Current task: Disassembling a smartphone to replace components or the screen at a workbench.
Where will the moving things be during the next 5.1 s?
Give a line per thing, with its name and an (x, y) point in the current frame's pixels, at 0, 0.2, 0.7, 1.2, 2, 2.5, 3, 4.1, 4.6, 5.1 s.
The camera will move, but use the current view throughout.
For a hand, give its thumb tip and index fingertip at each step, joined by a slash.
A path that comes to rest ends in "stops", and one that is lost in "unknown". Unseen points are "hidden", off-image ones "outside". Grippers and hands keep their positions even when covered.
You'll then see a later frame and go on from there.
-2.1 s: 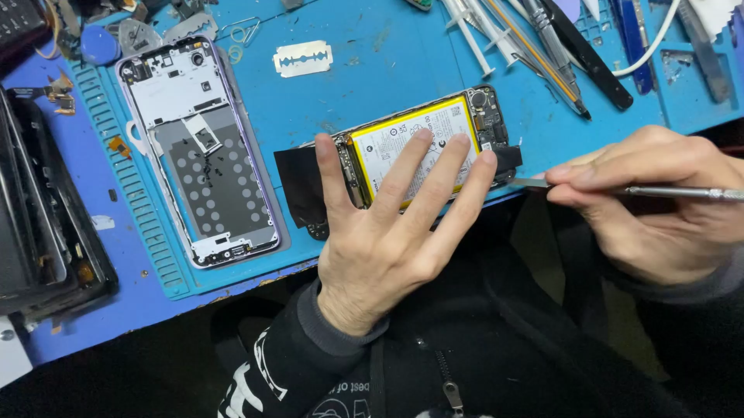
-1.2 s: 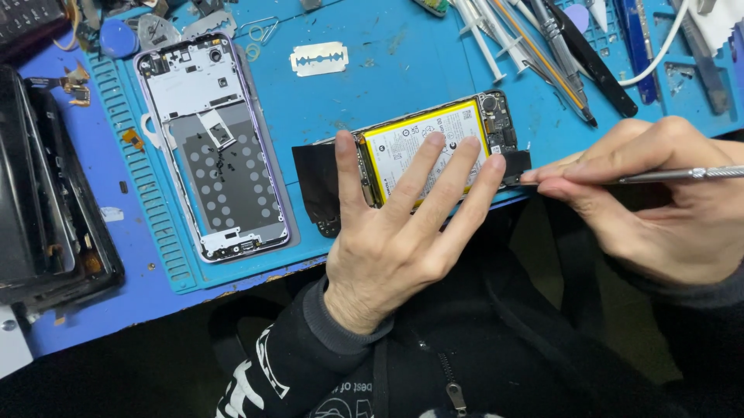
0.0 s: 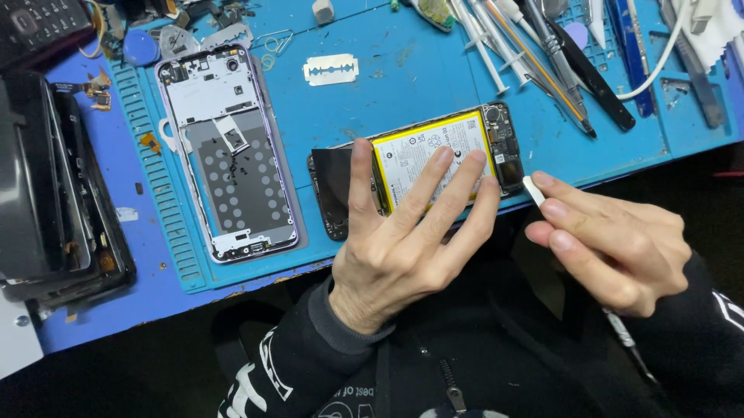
metal spudger: (599, 296) (676, 258) (601, 195) (581, 174) (615, 196) (464, 279) hidden hidden (655, 60) (655, 60)
small black speaker module: (508, 171) (508, 171) (508, 171) (508, 171) (488, 196) (334, 282) (199, 228) (227, 217) stops
left hand: (460, 206)/(479, 188) (458, 203)/(479, 188) (468, 209)/(464, 212) (473, 211)/(463, 215) (452, 263)/(425, 235) (291, 326)/(265, 294) (204, 248)/(165, 219) (414, 276)/(430, 258) (503, 239)/(517, 136) (504, 235)/(492, 147)
right hand: (532, 219)/(557, 231) (586, 201)/(611, 204) (547, 179)/(547, 134) (535, 195)/(517, 132) (522, 174)/(545, 131) (389, 260)/(393, 231) (531, 138)/(541, 99) unknown

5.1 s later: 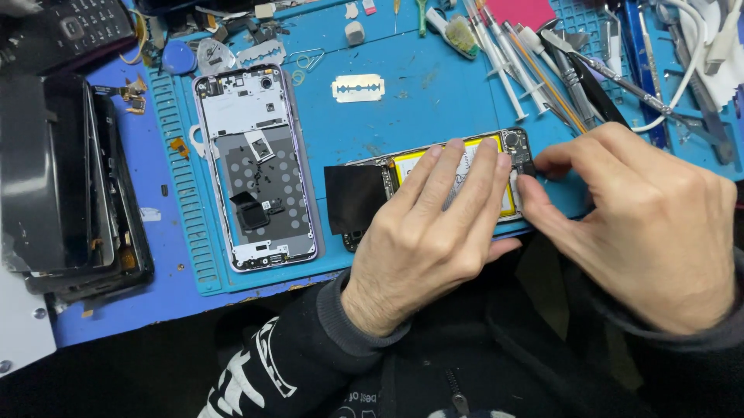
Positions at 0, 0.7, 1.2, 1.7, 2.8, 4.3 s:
metal spudger: (639, 92) (639, 92) (639, 92) (639, 92) (712, 166) (560, 282)
black tweezers: (599, 95) (599, 95) (616, 79) (616, 104) stops
right hand: (527, 181)/(556, 170) (624, 148)/(640, 117) (657, 128)/(666, 107) (719, 116)/(742, 90) (684, 174)/(680, 178) (538, 220)/(527, 213)

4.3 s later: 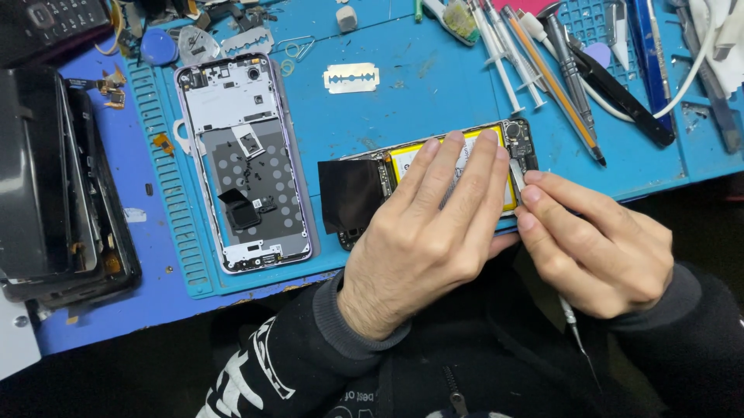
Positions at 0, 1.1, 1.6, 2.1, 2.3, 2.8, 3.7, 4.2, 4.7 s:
metal spudger: (563, 296) (565, 304) outside (582, 199) (557, 222) (556, 227) (602, 224) (604, 201) (660, 250)
charging board with antenna wire: (522, 147) (522, 147) (522, 147) (513, 148) (515, 148) (522, 133) (551, 92) (578, 50) (627, 102)
opened smartphone with yellow-edged battery: (434, 182) (435, 184) (431, 184) (431, 186) (428, 185) (428, 187) (423, 191) (406, 201) (399, 196)
left hand: (507, 226)/(495, 150) (509, 227)/(498, 151) (505, 232)/(492, 155) (497, 235)/(489, 150) (487, 215)/(488, 150) (480, 205)/(489, 152) (485, 250)/(481, 195) (452, 264)/(422, 221) (331, 191)/(324, 175)
right hand: (536, 220)/(526, 212) (542, 219)/(529, 217) (664, 193)/(661, 204) (531, 182)/(539, 139) (545, 169)/(537, 132) (553, 166)/(542, 137) (586, 125)/(590, 88) (608, 126)/(602, 64) (654, 94)/(642, 106)

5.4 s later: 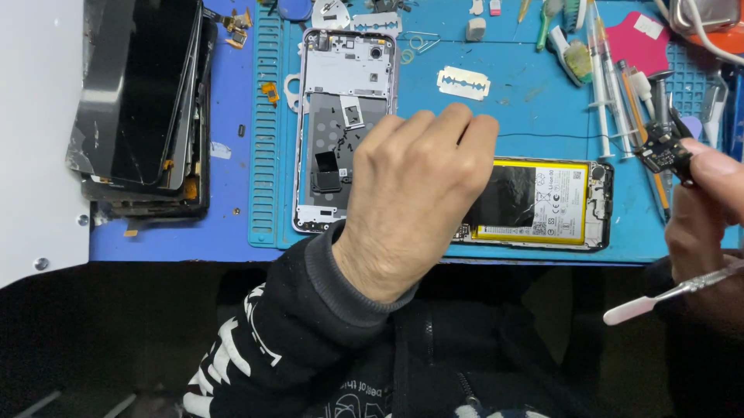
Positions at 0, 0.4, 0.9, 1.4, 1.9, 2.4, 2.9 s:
metal spudger: (709, 279) (684, 237) (690, 215) (477, 350) (428, 288) (491, 233) (433, 207)
charging board with antenna wire: (665, 151) (629, 125) (628, 104) (411, 254) (383, 189) (444, 127) (405, 130)
left hand: (457, 155)/(462, 152) (445, 143)/(454, 132) (464, 137)/(456, 129) (320, 115)/(315, 100) (280, 106)/(280, 70) (259, 72)/outside (255, 155)/(226, 139)
right hand: (697, 195)/(677, 176) (644, 177)/(660, 131) (646, 163)/(657, 122) (460, 284)/(442, 257) (403, 224)/(400, 214) (461, 156)/(453, 136) (424, 152)/(400, 128)

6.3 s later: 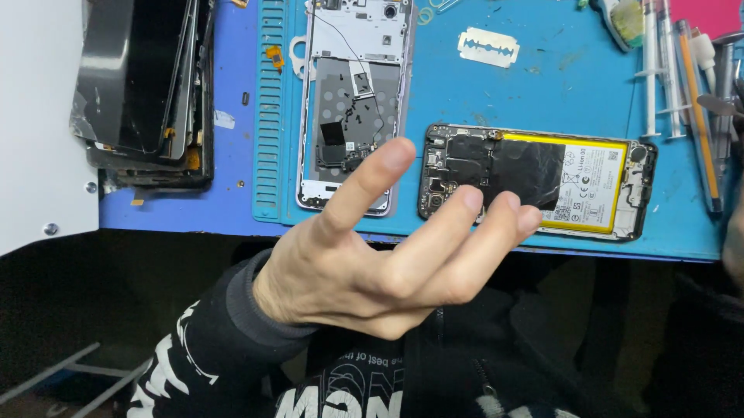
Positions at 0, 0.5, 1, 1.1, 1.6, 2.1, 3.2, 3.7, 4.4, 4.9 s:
metal spudger: hidden hidden outside outside outside outside (685, 288) outside outside outside
left hand: (450, 247)/(499, 213) (451, 246)/(499, 208) (443, 221)/(495, 185) (445, 216)/(491, 185) (453, 212)/(490, 190) (443, 218)/(475, 171) (453, 221)/(481, 175) (452, 218)/(475, 178) (467, 251)/(494, 225) (480, 250)/(490, 227)

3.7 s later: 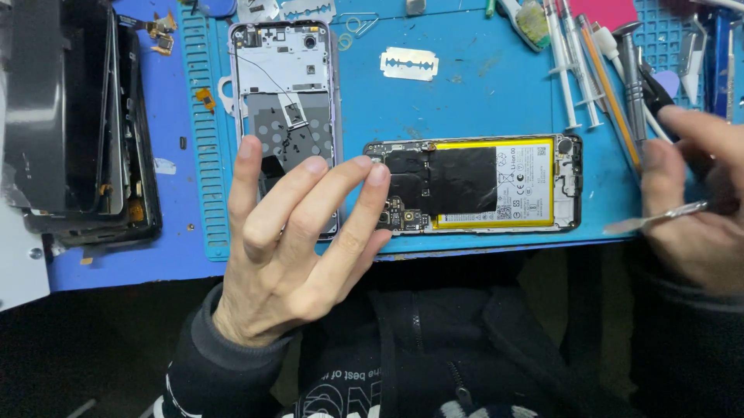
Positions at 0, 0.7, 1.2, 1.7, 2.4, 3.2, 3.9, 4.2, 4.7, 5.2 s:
metal spudger: (692, 209) (697, 146) (741, 140) outside outside hidden hidden hidden hidden (679, 149)
black tweezers: (657, 95) (657, 95) (657, 95) (657, 95) (657, 95) (657, 95) hidden hidden hidden (723, 3)
left hand: (382, 217)/(385, 174) (393, 243)/(397, 212) (410, 241)/(408, 216) (420, 231)/(405, 174) (426, 219)/(416, 168) (427, 220)/(418, 170) (421, 226)/(410, 178) (420, 226)/(410, 179) (421, 224)/(411, 179) (420, 223)/(417, 178)
right hand: (649, 161)/(671, 121) (643, 114)/(686, 89) (653, 109)/(717, 82) (725, 101)/outside outside (694, 69)/(724, 34) (679, 51)/(696, 14) (677, 42)/(701, 17) (689, 38)/(706, 10) (726, 10)/outside

